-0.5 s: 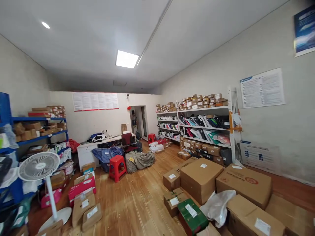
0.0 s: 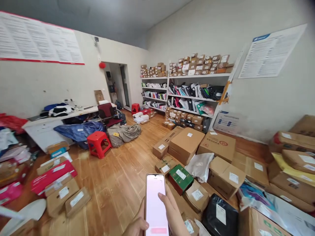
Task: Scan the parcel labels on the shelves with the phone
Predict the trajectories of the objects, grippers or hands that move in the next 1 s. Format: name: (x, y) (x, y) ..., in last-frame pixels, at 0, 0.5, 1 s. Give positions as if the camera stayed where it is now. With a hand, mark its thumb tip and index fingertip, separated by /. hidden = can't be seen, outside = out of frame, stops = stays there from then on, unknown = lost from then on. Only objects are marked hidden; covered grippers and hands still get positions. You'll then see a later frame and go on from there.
smartphone: (157, 206) (142, 133) (142, 113)
right hand: (158, 189)/(155, 181) (144, 124)/(145, 127) (143, 107)/(145, 109)

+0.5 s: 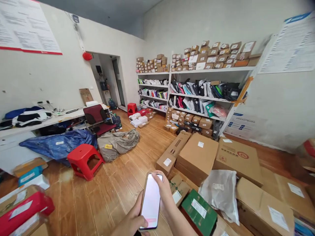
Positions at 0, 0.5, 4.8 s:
smartphone: (151, 201) (143, 129) (159, 87)
right hand: (152, 172)/(153, 174) (144, 119)/(146, 122) (161, 86)/(160, 87)

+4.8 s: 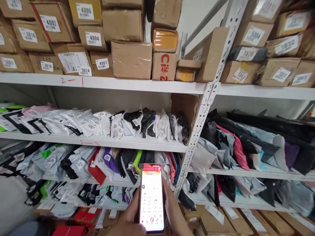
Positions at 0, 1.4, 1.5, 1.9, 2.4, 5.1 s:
left hand: (144, 232)/(147, 181) (151, 220)/(149, 183) (151, 219)/(147, 183) (149, 218)/(147, 182) (144, 220)/(147, 182) unknown
right hand: (164, 180)/(153, 177) (158, 194)/(156, 181) (161, 195)/(156, 181) (162, 200)/(154, 187) (164, 207)/(155, 187) unknown

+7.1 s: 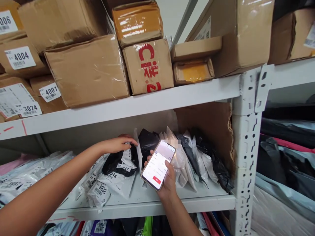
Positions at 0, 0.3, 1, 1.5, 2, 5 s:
smartphone: (158, 165) (160, 165) (153, 152) (158, 151) (158, 152) hidden
black mailer with shipping label: (147, 146) (147, 146) (147, 146) (147, 146) (147, 146) (148, 158)
small white mailer bag: (138, 152) (140, 157) (138, 157) (139, 159) (133, 163) (133, 171)
black mailer tagged 3047: (121, 162) (116, 155) stops
left hand: (131, 146)/(137, 147) (143, 140)/(136, 149) (138, 139)/(134, 145) (141, 142)/(139, 144) (127, 148)/(128, 143) (146, 145)/(142, 155)
right hand: (164, 159)/(153, 152) (167, 160)/(154, 153) (155, 143)/(147, 143) (165, 142)/(156, 138) (163, 141)/(156, 139) unknown

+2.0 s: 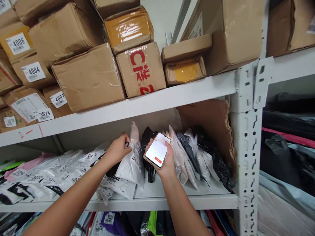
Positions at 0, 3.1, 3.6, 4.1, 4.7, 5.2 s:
smartphone: (157, 151) hidden hidden (160, 173) (161, 171) (164, 171)
black mailer with shipping label: (148, 144) (147, 156) (149, 146) (151, 137) stops
small white mailer bag: (132, 161) (135, 168) hidden hidden hidden hidden
left hand: (128, 147)/(129, 142) (147, 144)/(143, 154) (137, 150)/(134, 160) (139, 149)/(137, 157) stops

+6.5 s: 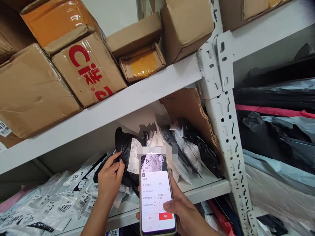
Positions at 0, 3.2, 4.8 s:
smartphone: (157, 193) (180, 171) hidden
black mailer with shipping label: (129, 156) (134, 167) (131, 173)
small gray mailer bag: hidden (146, 160) (140, 158)
left hand: (122, 160)/(126, 167) (141, 154)/(142, 151) (136, 150)/(138, 151)
right hand: (162, 208)/(153, 170) (180, 180)/(168, 158) unknown

